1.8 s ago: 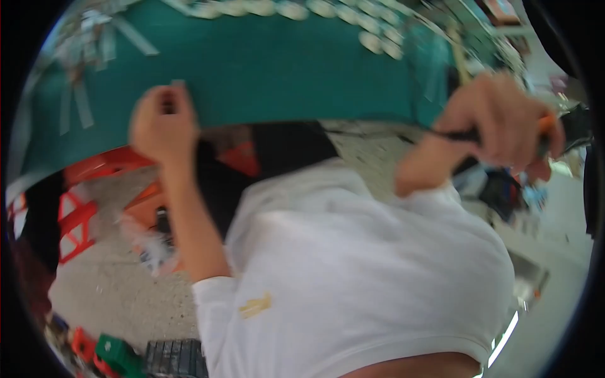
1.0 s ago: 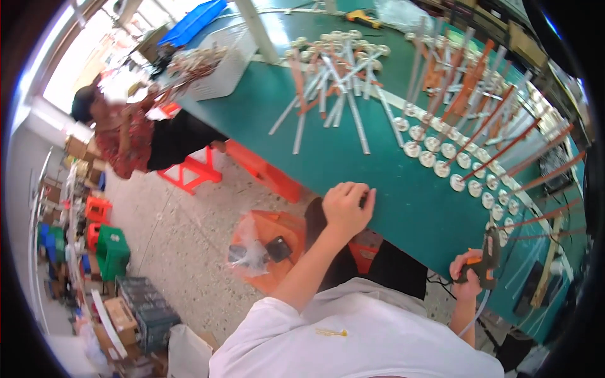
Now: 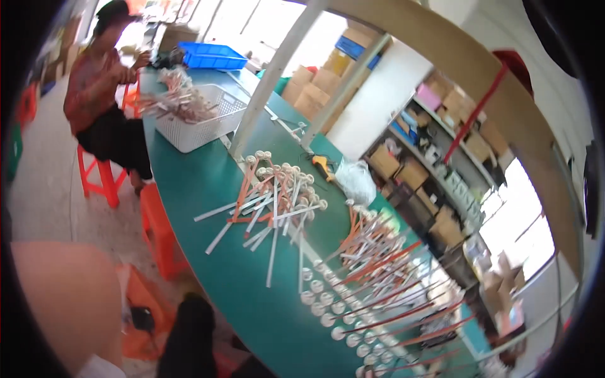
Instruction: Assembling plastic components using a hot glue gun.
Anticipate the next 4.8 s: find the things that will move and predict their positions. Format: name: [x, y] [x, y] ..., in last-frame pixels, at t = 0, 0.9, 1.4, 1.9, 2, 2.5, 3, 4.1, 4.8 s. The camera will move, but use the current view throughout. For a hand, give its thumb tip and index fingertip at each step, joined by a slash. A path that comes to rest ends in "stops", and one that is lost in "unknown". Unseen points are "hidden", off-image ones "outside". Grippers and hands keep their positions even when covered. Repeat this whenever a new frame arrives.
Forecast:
dark hot glue gun with orange trigger: outside [367, 376] [368, 374] outside outside outside outside outside outside
LED strip on a round white base: hidden hidden hidden hidden [264, 176] [284, 120] [251, 289] [221, 297] [254, 310]
left hand: [242, 140]/[233, 119] [269, 103]/[274, 100] [267, 182]/[277, 177] [268, 180]/[269, 180] [266, 177]/[268, 177] [288, 120]/[289, 117] [258, 286]/[267, 275] [252, 324]/[255, 324] [278, 338]/[276, 337]
right hand: outside/[355, 370] outside outside outside outside outside outside outside outside

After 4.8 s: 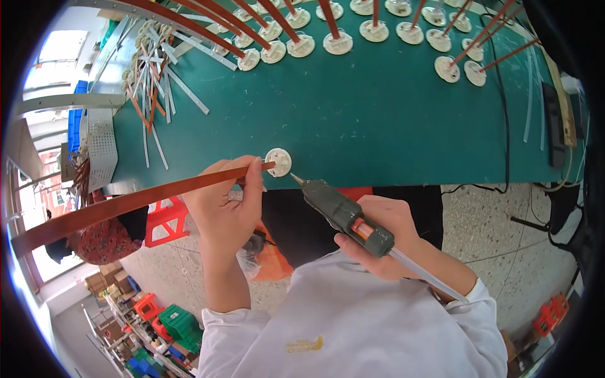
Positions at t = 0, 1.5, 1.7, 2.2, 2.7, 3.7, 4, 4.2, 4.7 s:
dark hot glue gun with orange trigger: [340, 212] [324, 203] [322, 201] [321, 201] [323, 203] [338, 199] [339, 201] [337, 205] [327, 212]
LED strip on a round white base: [165, 192] [167, 191] [165, 185] [163, 179] [162, 180] [166, 183] [172, 198] [173, 199] [178, 205]
left hand: [254, 159]/[255, 158] [256, 162]/[259, 160] [255, 161]/[258, 161] [255, 160]/[260, 159] [257, 162]/[261, 161] [259, 160]/[257, 162] [263, 165]/[260, 166] [268, 164]/[263, 163] [269, 164]/[266, 164]
right hand: [345, 239]/[353, 228] [332, 226]/[336, 217] [330, 225]/[334, 216] [329, 225]/[332, 217] [330, 227]/[332, 218] [341, 228]/[352, 223] [340, 230]/[353, 226] [342, 230]/[353, 227] [338, 236]/[345, 230]

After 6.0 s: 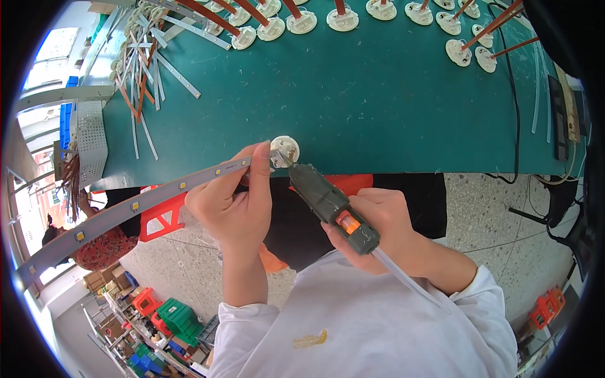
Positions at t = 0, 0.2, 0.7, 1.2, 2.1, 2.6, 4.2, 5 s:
dark hot glue gun with orange trigger: [329, 203] [328, 203] [324, 206] [331, 207] [335, 197] hidden [475, 169] [507, 130]
LED strip on a round white base: [163, 194] [163, 195] hidden hidden [156, 196] [149, 183] [96, 152] hidden
right hand: [339, 228]/[342, 220] [338, 228]/[343, 221] [337, 229]/[349, 226] [343, 239]/[348, 226] [339, 225]/[352, 222] unknown

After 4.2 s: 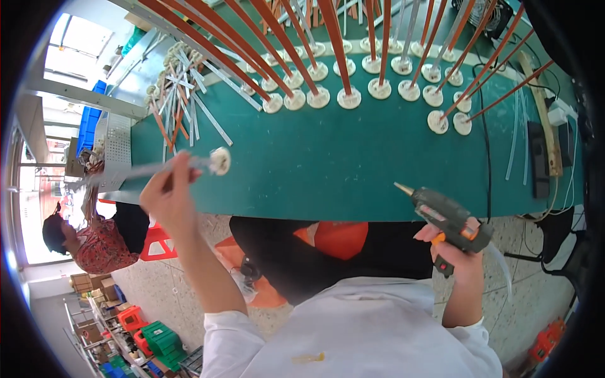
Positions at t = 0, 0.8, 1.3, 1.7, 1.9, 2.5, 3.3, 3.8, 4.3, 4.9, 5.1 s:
dark hot glue gun with orange trigger: [446, 215] [475, 181] [475, 182] [463, 202] [345, 234] [257, 218] [216, 193] [221, 197] stops
LED strip on a round white base: [156, 169] [454, 38] [437, 22] [456, 40] stops
bunch of LED strips on round white bases: hidden hidden hidden [447, 12] [447, 12] [447, 12] [447, 12] [447, 12] [435, 1] [467, 7] outside
left hand: [187, 152]/[190, 153] [428, 99]/[414, 102] [425, 100]/[412, 98] [397, 215]/[389, 196] [401, 300]/[397, 242] [303, 229]/[314, 206] [255, 185]/[249, 182] [258, 187]/[253, 186] stops
right hand: [443, 241]/[437, 218] [464, 218]/[448, 187] [463, 225]/[450, 186] [457, 227]/[452, 194] [366, 256]/[374, 230] [308, 263]/[291, 228] [477, 46]/outside outside outside outside outside

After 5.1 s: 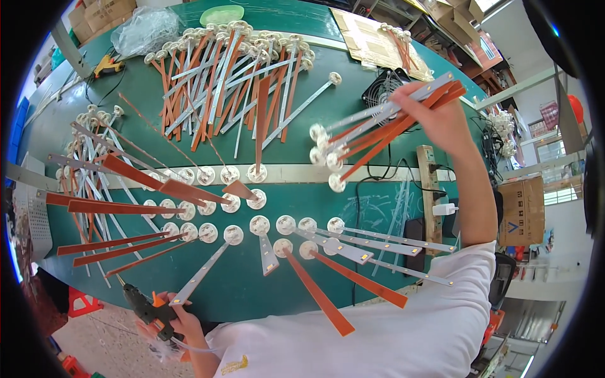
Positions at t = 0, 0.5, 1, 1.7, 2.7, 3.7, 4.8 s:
dark hot glue gun with orange trigger: [147, 309] [146, 312] [149, 308] [153, 303] [154, 298] [171, 301] [182, 284]
bunch of LED strips on round white bases: [386, 123] [401, 102] [402, 99] [371, 71] [273, 95] hidden hidden
bunch of LED strips on round white bases: [213, 181] [213, 181] [213, 181] [213, 181] [213, 181] [179, 151] [295, 124]
left hand: [172, 295]/[168, 292] [171, 297]/[167, 292] [174, 294]/[171, 291] [177, 294]/[172, 291] [178, 291]/[173, 288] [190, 292]/[183, 288] [200, 293]/[196, 287]
right hand: [400, 97]/[397, 95] [419, 76]/[420, 76] [417, 83]/[415, 80] [381, 69]/[377, 60] [328, 141]/[290, 99] [204, 202]/[171, 96] [314, 80]/[319, 88]

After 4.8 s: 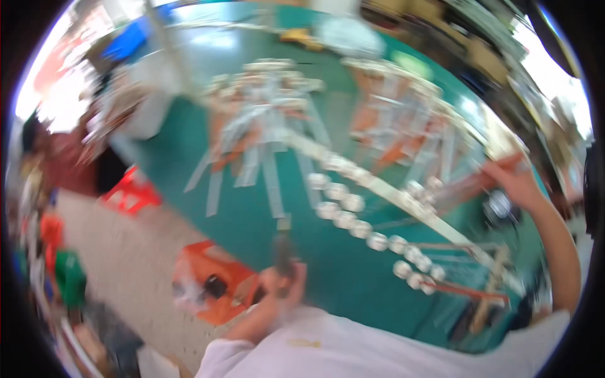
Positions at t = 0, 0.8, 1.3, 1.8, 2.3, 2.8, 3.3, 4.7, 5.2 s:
dark hot glue gun with orange trigger: [283, 255] [258, 251] [264, 254] [267, 255] [268, 257] [266, 266] [283, 263] [264, 229] [265, 232]
bunch of LED strips on round white bases: [463, 184] [514, 184] [499, 192] [495, 198] [492, 123] [437, 132] hidden hidden hidden
small bunch of LED strips on round white bases: hidden [367, 134] [367, 134] [367, 134] [367, 134] [367, 134] [367, 134] [357, 135] [354, 142]
left hand: [296, 271]/[293, 264] [287, 261]/[283, 258] [289, 263]/[286, 258] [290, 264]/[286, 258] [289, 264]/[284, 258] [289, 269]/[280, 262] [301, 266]/[297, 264] [279, 241]/[275, 240] [281, 243]/[275, 241]
right hand: [489, 166]/[485, 170] [535, 165]/[536, 170] [502, 198]/[499, 194] [497, 209]/[501, 205] [500, 125]/[498, 121] [446, 145]/[438, 129] [442, 152]/[422, 99] [375, 146]/[359, 106] [367, 121]/[369, 112]

